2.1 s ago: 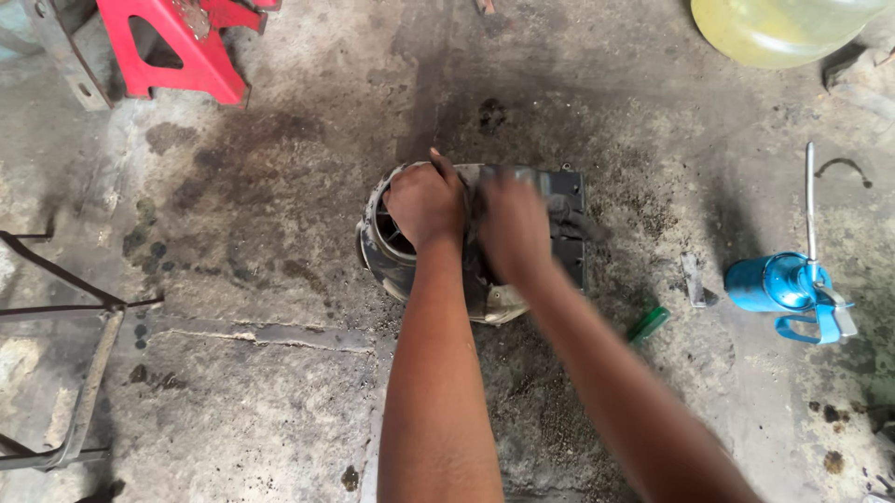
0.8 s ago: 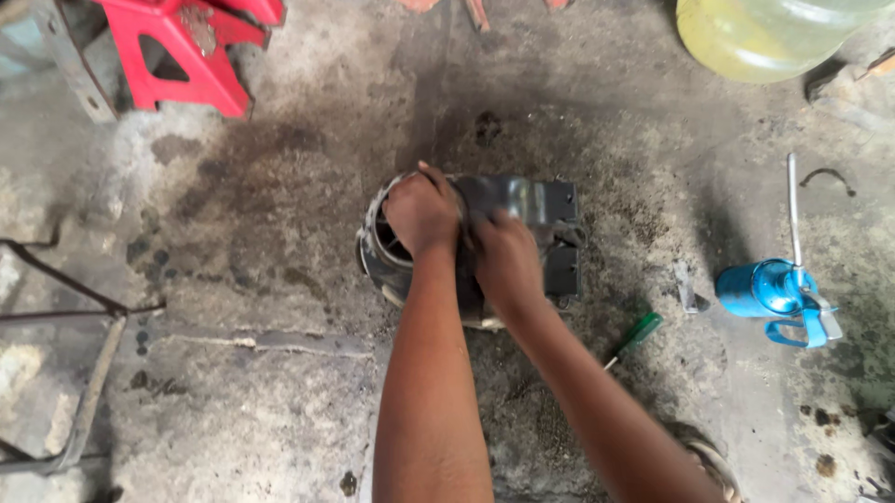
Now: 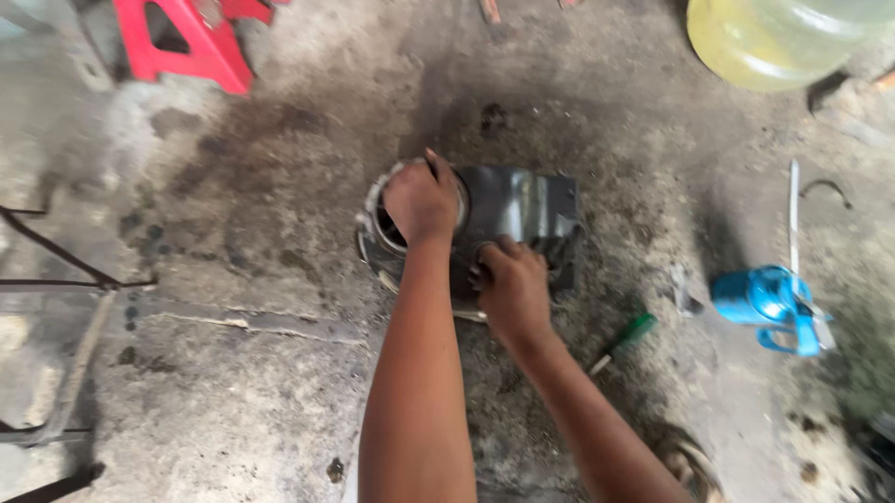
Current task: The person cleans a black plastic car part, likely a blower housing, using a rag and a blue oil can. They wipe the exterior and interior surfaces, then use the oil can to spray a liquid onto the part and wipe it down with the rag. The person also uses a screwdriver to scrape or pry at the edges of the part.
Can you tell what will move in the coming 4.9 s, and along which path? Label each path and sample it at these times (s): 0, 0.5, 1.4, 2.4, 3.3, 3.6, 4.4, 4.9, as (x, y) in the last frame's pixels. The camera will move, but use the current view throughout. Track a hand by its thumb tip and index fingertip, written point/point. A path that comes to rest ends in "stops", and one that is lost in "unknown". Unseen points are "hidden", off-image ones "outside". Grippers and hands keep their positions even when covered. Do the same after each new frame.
black plastic blower housing: (470, 238) (473, 203) (463, 201) (460, 200) (459, 193) (472, 195) stops
small dark rag: (485, 265) (491, 162) (490, 166) (501, 190) (525, 175) (530, 250) (559, 209) (534, 270)
left hand: (432, 148)/(433, 185) (431, 192)/(428, 214) (437, 175)/(388, 147) (435, 180)/(386, 153) (425, 176)/(388, 152) (448, 173)/(388, 150) (445, 180)/(390, 148) (448, 182)/(389, 149)
right hand: (490, 272)/(483, 259) (498, 173)/(490, 155) (504, 180)/(494, 163) (509, 196)/(502, 173) (530, 180)/(529, 170) (531, 250)/(534, 241) (552, 201)/(560, 199) (530, 264)/(532, 260)

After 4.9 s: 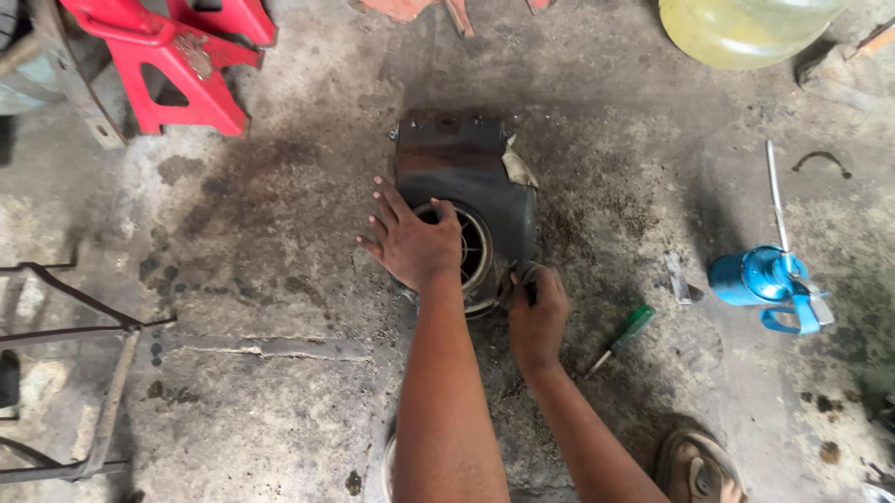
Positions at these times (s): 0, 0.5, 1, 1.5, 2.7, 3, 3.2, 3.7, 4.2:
black plastic blower housing: (461, 212) (461, 214) (453, 214) (461, 220) (423, 213) (424, 213) (422, 212) (416, 208) (425, 212)
small dark rag: (523, 279) (525, 223) (527, 197) (522, 293) (514, 247) (502, 240) (488, 187) (495, 199) (517, 266)
left hand: (435, 204)/(377, 178) (437, 206)/(374, 177) (440, 207)/(381, 178) (437, 209)/(377, 186) (471, 224)/(436, 182) (474, 225)/(439, 182) (472, 224)/(436, 182) stops
right hand: (519, 274)/(521, 271) (522, 226)/(522, 217) (526, 197)/(532, 193) (520, 294)/(524, 292) (512, 243)/(512, 231) (498, 240)/(497, 230) (492, 189)/(490, 179) (495, 198)/(494, 185) (515, 261)/(516, 247)

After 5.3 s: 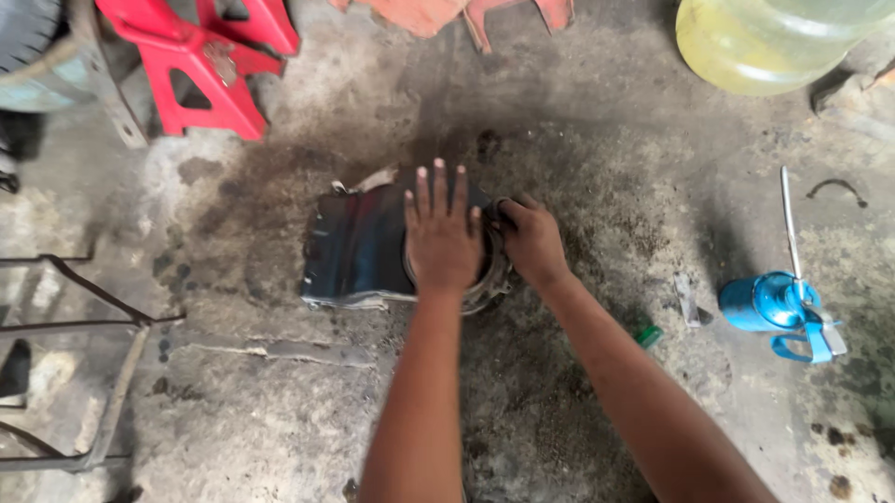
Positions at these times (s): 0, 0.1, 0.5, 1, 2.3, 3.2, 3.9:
black plastic blower housing: (406, 243) (407, 236) (412, 236) (409, 239) (408, 236) (415, 239) (427, 250)
small dark rag: (501, 215) (515, 234) (516, 258) (514, 286) (523, 220) (514, 286) (528, 273)
left hand: (476, 204)/(458, 161) (479, 203)/(460, 167) (483, 206)/(458, 167) (479, 207)/(452, 169) (480, 204)/(452, 166) (486, 209)/(461, 171) (486, 206)/(444, 179)
right hand: (506, 220)/(499, 205) (513, 231)/(509, 221) (512, 251)/(514, 255) (508, 280)/(515, 282) (514, 218)/(522, 220) (513, 284)/(514, 281) (520, 266)/(525, 267)

